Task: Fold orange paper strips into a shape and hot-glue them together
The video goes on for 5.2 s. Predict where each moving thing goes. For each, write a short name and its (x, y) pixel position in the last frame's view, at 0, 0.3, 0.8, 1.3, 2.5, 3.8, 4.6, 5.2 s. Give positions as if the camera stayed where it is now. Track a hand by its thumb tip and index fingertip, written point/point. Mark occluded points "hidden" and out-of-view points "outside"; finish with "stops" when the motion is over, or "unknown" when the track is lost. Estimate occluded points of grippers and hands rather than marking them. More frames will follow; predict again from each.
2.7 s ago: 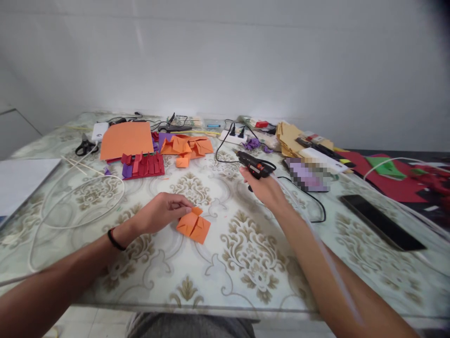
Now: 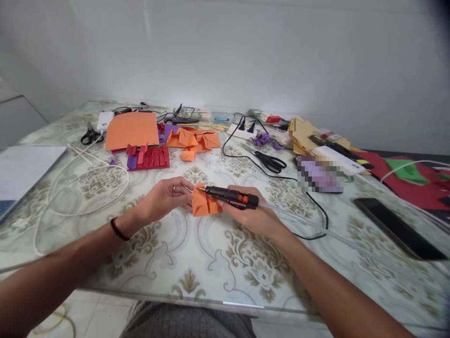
black hot glue gun: (232, 197) (233, 196) (234, 195) (234, 193) (233, 188) (226, 193) (234, 186) (231, 191)
folded orange paper piece: (205, 202) (206, 202) (205, 201) (203, 199) (207, 209) (206, 216) (202, 205) (199, 209)
left hand: (197, 198)/(194, 192) (196, 200)/(195, 189) (195, 198)/(195, 188) (193, 196)/(194, 187) (196, 202)/(201, 196) (204, 208)/(200, 214) (199, 202)/(195, 207) (203, 209)/(193, 215)
right hand: (219, 202)/(225, 208) (219, 200)/(226, 206) (221, 198)/(228, 205) (221, 197)/(227, 203) (214, 198)/(227, 204) (205, 213)/(214, 207) (212, 205)/(221, 198) (211, 207)/(213, 195)

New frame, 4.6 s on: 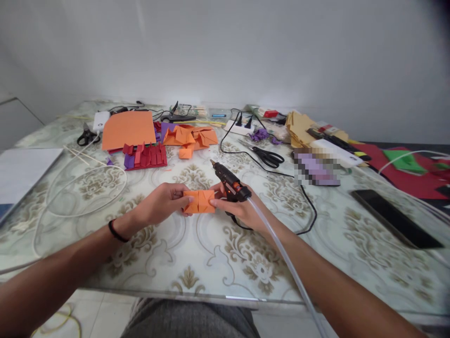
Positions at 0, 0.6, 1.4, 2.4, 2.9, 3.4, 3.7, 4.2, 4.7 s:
black hot glue gun: (231, 182) (227, 187) (223, 189) (228, 197) stops
folded orange paper piece: (199, 202) (196, 206) (200, 216) (187, 203) (188, 203) (188, 202) (187, 201) (185, 197) (183, 194)
left hand: (196, 199)/(193, 204) (200, 206)/(191, 212) (202, 207)/(194, 218) (190, 192)/(186, 200) (189, 192)/(186, 200) (189, 191)/(187, 199) (189, 190)/(186, 198) (187, 187)/(184, 195) (185, 183)/(182, 192)
right hand: (209, 202)/(218, 195) (208, 204)/(210, 192) (204, 204)/(211, 198) (212, 200)/(225, 206) stops

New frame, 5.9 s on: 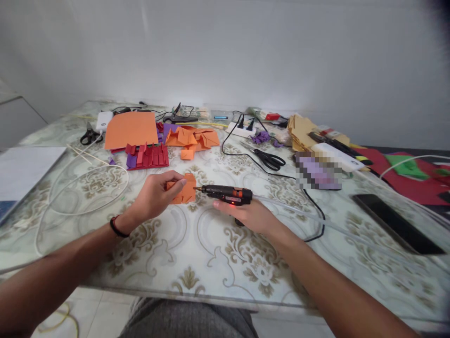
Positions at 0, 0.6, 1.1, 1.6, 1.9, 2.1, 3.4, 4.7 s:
folded orange paper piece: (184, 190) (192, 204) (196, 205) (194, 204) (198, 211) (197, 209) (193, 216) (197, 208)
left hand: (186, 181)/(184, 186) (196, 195)/(194, 193) (196, 198)/(200, 192) (190, 189)/(197, 197) (201, 201)/(203, 205) (200, 201)/(202, 190) (199, 215)/(188, 218) (197, 204)/(186, 211)
right hand: (213, 201)/(212, 203) (208, 197)/(214, 200) (208, 204)/(215, 199) (210, 203)/(215, 196) (203, 205)/(212, 206) (204, 204)/(211, 207) (207, 201)/(212, 205) (204, 210)/(208, 207)

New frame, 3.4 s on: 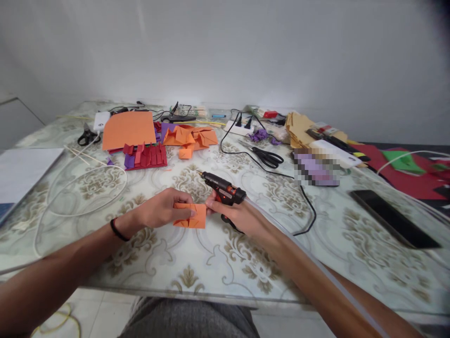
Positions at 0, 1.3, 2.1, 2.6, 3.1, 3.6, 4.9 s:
black hot glue gun: (224, 189) (219, 191) (225, 185) (228, 182) (222, 189) (236, 182) (222, 197)
folded orange paper piece: (191, 215) (196, 207) (196, 209) (200, 210) (196, 219) (187, 201) (197, 198)
left hand: (198, 213)/(187, 218) (196, 203)/(184, 210) (195, 200)/(179, 212) (200, 203)/(191, 221) (197, 205)/(194, 211) (188, 188)/(183, 192) (191, 192)/(190, 186)
right hand: (205, 200)/(210, 204) (202, 208)/(206, 206) (204, 198)/(213, 197) (207, 193)/(214, 193) (203, 200)/(210, 197) (223, 180)/(223, 197) (209, 201)/(222, 208)

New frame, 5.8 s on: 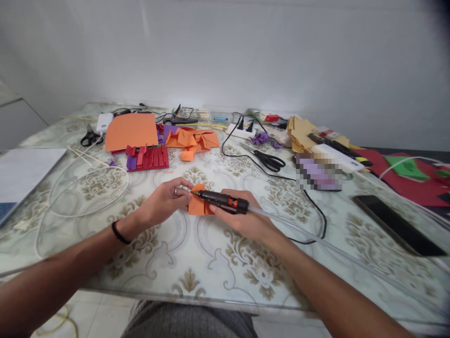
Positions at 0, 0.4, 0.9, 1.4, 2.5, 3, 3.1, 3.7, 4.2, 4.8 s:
black hot glue gun: (224, 201) (225, 201) (227, 198) (229, 197) (230, 194) (233, 187) (233, 185) (227, 190) (224, 193) (219, 197)
folded orange paper piece: (200, 201) (200, 201) (201, 201) (201, 200) (199, 197) (200, 199) (201, 202) (204, 214) (203, 216) (201, 216)
left hand: (195, 197)/(193, 191) (195, 198)/(193, 191) (194, 198)/(192, 190) (193, 198)/(192, 189) (192, 196)/(190, 187) (193, 197)/(193, 186) (194, 198)/(196, 190) (200, 205)/(201, 205) (202, 206)/(197, 210) (199, 202)/(197, 211)
right hand: (211, 207)/(224, 214) (211, 206)/(224, 214) (213, 202)/(227, 212) (215, 200)/(221, 208) (216, 197)/(226, 206) (219, 188)/(222, 196) (220, 187)/(219, 198) (206, 200)/(216, 206) (202, 207)/(212, 207) (201, 215)/(211, 207)

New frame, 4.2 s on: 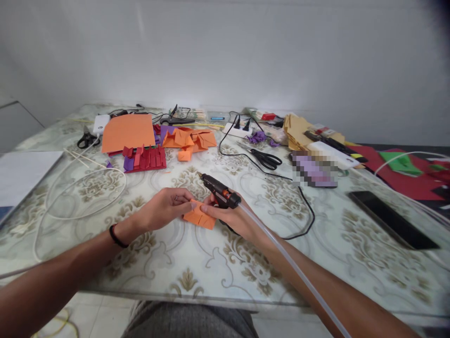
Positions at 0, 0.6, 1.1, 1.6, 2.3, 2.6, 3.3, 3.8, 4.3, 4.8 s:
black hot glue gun: (220, 192) (215, 196) (217, 195) (223, 189) (226, 188) (223, 190) (223, 194) (223, 200) stops
folded orange paper piece: (200, 215) (198, 215) (199, 214) (194, 201) (197, 211) (194, 216) (186, 203) (187, 205) stops
left hand: (199, 206)/(194, 210) (196, 201)/(194, 211) (201, 209)/(190, 214) (193, 194)/(186, 201) (198, 208)/(191, 214) (197, 204)/(192, 212) (189, 192)/(183, 189) (191, 194)/(188, 196) (192, 196)/(191, 198) (192, 195)/(191, 198)
right hand: (199, 206)/(209, 206) (198, 214)/(208, 206) (198, 209)/(209, 207) (203, 205)/(213, 198) (205, 200)/(215, 198) (202, 202)/(210, 200) (207, 200)/(216, 206) (209, 202)/(219, 210) (207, 204)/(217, 213) (207, 204)/(218, 213)

